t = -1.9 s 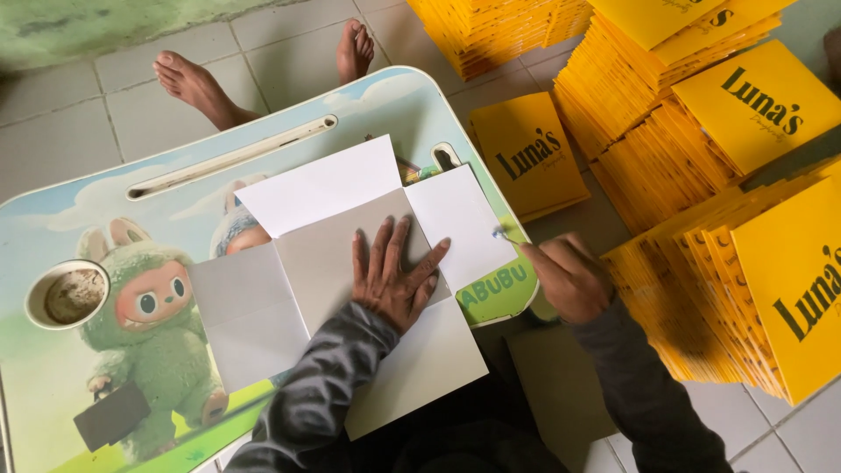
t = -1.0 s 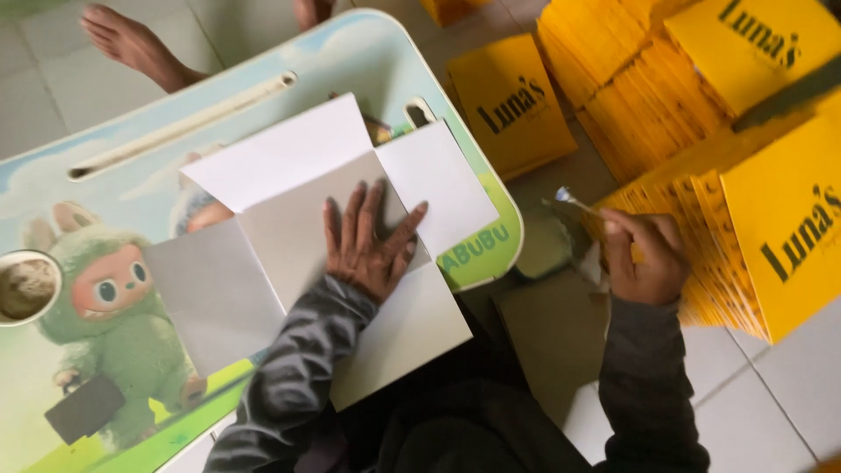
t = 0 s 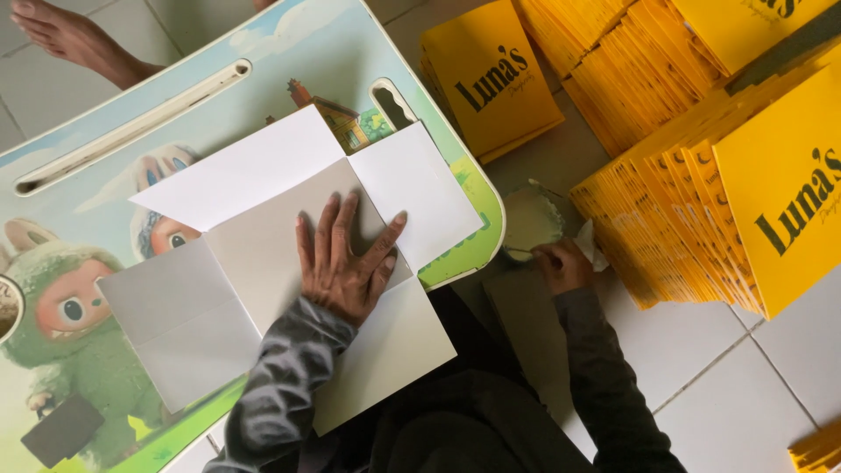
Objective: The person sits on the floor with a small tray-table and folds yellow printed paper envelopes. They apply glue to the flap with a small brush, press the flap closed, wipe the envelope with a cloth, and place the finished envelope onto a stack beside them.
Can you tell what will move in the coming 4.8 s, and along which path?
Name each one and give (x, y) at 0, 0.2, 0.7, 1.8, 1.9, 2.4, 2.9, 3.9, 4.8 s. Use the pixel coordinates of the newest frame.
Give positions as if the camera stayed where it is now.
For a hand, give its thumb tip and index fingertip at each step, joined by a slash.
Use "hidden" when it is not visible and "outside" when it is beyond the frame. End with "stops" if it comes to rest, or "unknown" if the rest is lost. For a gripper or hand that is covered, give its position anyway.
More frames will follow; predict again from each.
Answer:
yellow and white paper envelope: (297, 258) (296, 264) (306, 269) (311, 272) (309, 272) (309, 270) (319, 272) (322, 269) (313, 261)
small glue brush: (526, 252) (562, 232) (439, 143) (381, 156) (403, 146) (450, 161) (478, 154) (346, 189) (529, 233)
left hand: (392, 256)/(405, 217) (393, 258)/(403, 219) (393, 261)/(403, 223) (394, 261)/(407, 223) (393, 261)/(405, 222) (394, 262)/(384, 210) (379, 258)/(362, 216) (347, 245)/(342, 219) (357, 263)/(340, 216)
right hand: (539, 252)/(536, 249) (564, 240)/(563, 236) (463, 148)/(459, 141) (402, 152)/(395, 147) (426, 142)/(417, 137) (476, 155)/(468, 151) (499, 147)/(490, 153) (368, 172)/(361, 184) (535, 236)/(535, 230)

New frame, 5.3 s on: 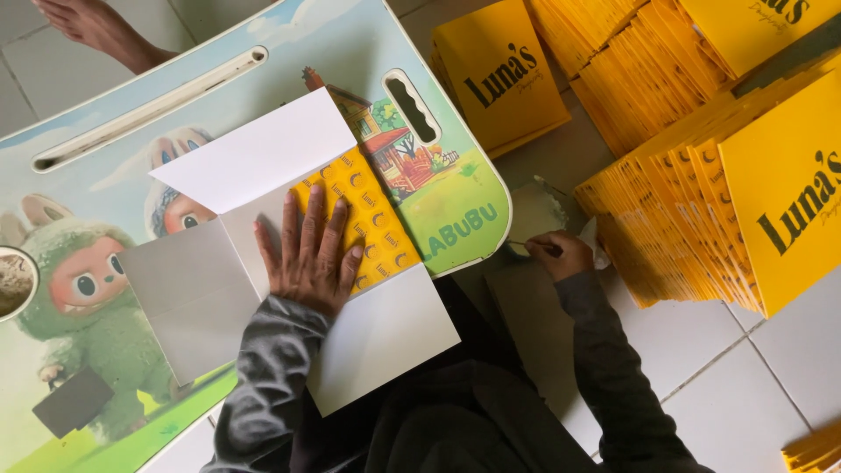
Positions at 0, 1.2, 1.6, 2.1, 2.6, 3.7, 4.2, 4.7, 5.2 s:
yellow and white paper envelope: (318, 244) (340, 246) (342, 237) (351, 236) (333, 244) (355, 235) (396, 208) (389, 206) (386, 206)
small glue brush: (523, 243) (304, 216) (238, 211) (245, 208) (170, 242) (185, 266) (182, 321) (260, 322) (238, 334)
left hand: (361, 247)/(345, 200) (371, 262)/(348, 215) (370, 263)/(354, 226) (374, 261)/(360, 222) (347, 247)/(342, 221) (346, 215)/(338, 199) (405, 208)/(389, 186) (351, 240)/(349, 228) (417, 212)/(407, 195)
right hand: (530, 244)/(533, 241) (332, 198)/(333, 190) (239, 195)/(251, 183) (245, 195)/(248, 187) (163, 235)/(167, 227) (190, 267)/(186, 267) (186, 322)/(182, 324) (261, 320)/(266, 313) (250, 331)/(251, 336)

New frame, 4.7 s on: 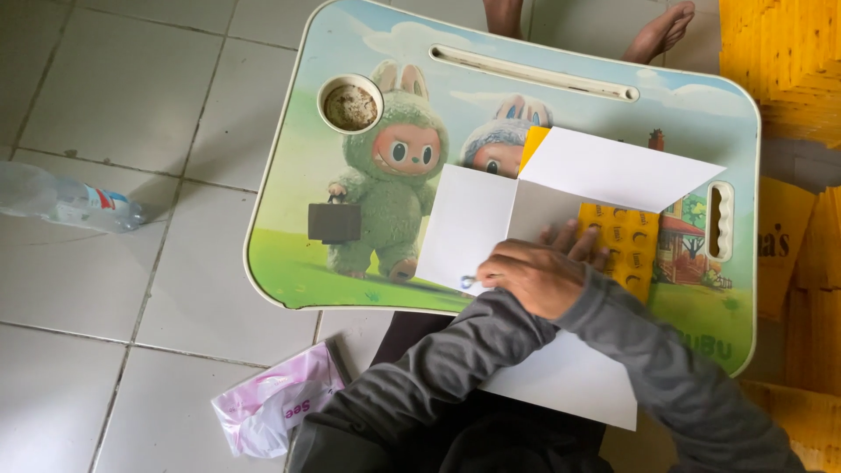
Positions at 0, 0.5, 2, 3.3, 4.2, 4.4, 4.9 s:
yellow and white paper envelope: (578, 255) (568, 251) (575, 264) (581, 278) (579, 282) (574, 282) (567, 289)
small glue brush: (478, 279) (462, 275) (610, 223) (676, 366) (697, 379) (763, 376) (689, 235)
left hand: (524, 256)/(525, 244) (592, 275)/(594, 256) (495, 224)/(513, 210) (599, 282)/(596, 233) (597, 280)/(605, 232) (592, 281)/(602, 232) (589, 283)/(594, 234)
right hand: (482, 278)/(487, 275) (474, 281)/(469, 284) (669, 223)/(628, 223) (683, 367)/(681, 364) (721, 385)/(718, 390) (800, 399)/(793, 399) (717, 233)/(712, 232)

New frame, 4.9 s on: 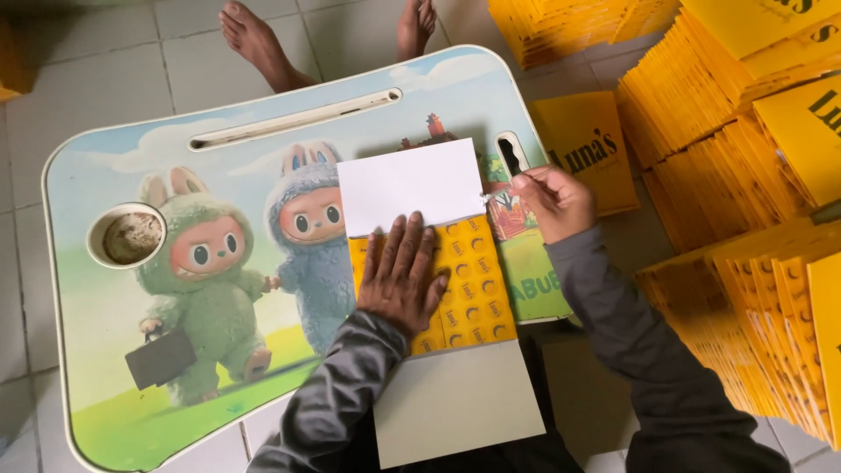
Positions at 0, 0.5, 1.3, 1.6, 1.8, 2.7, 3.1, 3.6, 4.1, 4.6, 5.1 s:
small glue brush: (503, 192) (491, 170) (500, 190) (489, 159) (484, 138) (431, 145) (481, 139) (389, 152) (433, 148) (385, 159) (352, 164)
right hand: (520, 180)/(520, 179) (506, 159)/(505, 159) (516, 183)/(513, 178) (505, 153)/(502, 149) (495, 134)/(492, 130) (443, 136)/(440, 134) (490, 131)/(484, 130) (402, 141)/(396, 143) (443, 140)/(436, 136) (394, 149)/(383, 151) (367, 159)/(355, 157)

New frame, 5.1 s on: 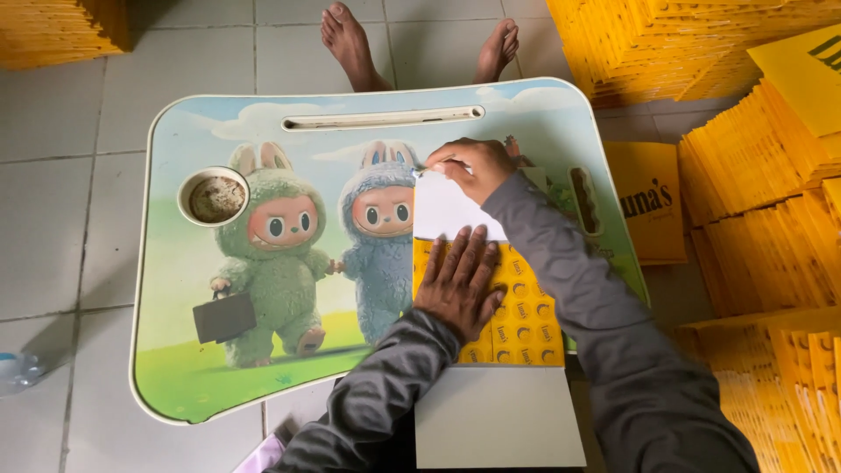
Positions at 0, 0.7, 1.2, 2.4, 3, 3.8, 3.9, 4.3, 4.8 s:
yellow and white paper envelope: (486, 302) (483, 296) (486, 283) (481, 284) (487, 298) stops
small glue brush: (427, 168) (681, 231) (621, 327) (666, 326) (451, 199) (432, 215) (431, 196) (434, 192) (441, 165)
right hand: (442, 166)/(432, 163) (719, 235)/(723, 235) (627, 326)/(630, 325) (693, 326)/(685, 328) (466, 189)/(467, 185) (446, 200)/(444, 199) (446, 183)/(443, 181) (447, 182)/(440, 180) (449, 160)/(446, 160)

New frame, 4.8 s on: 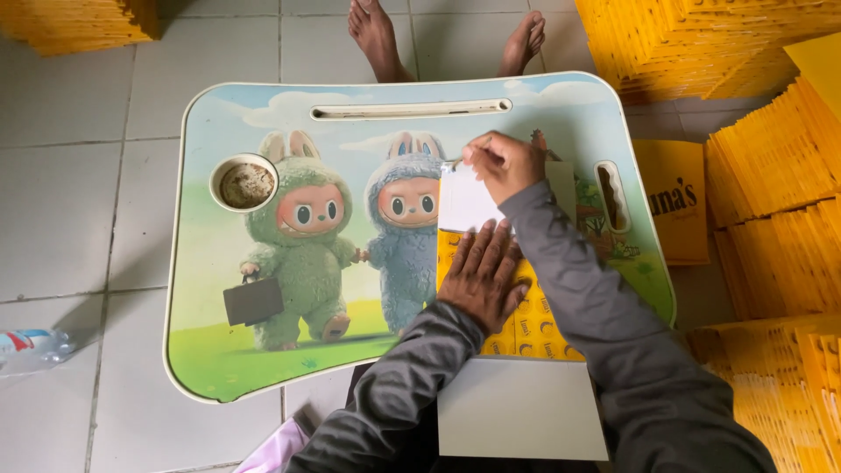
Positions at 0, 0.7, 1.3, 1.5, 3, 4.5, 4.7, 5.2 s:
yellow and white paper envelope: (509, 294) (505, 295) (516, 293) (497, 290) (507, 202) (504, 198) (506, 200) (502, 186)
small glue brush: (461, 160) (578, 285) (594, 309) (615, 312) (610, 300) (600, 320) (628, 322) (643, 319)
left hand: (526, 285)/(517, 240) (509, 283)/(504, 256) (538, 230)/(508, 247) (492, 288)/(506, 273) (536, 276)/(547, 218) (536, 276)/(547, 216) (536, 275)/(545, 215) (545, 263)/(546, 202)
right hand: (470, 156)/(466, 155) (610, 273)/(599, 280) (615, 277)/(607, 292) (631, 282)/(624, 291) (627, 309)/(615, 301) (613, 353)/(603, 338) (651, 359)/(646, 343) (651, 323)/(651, 315)

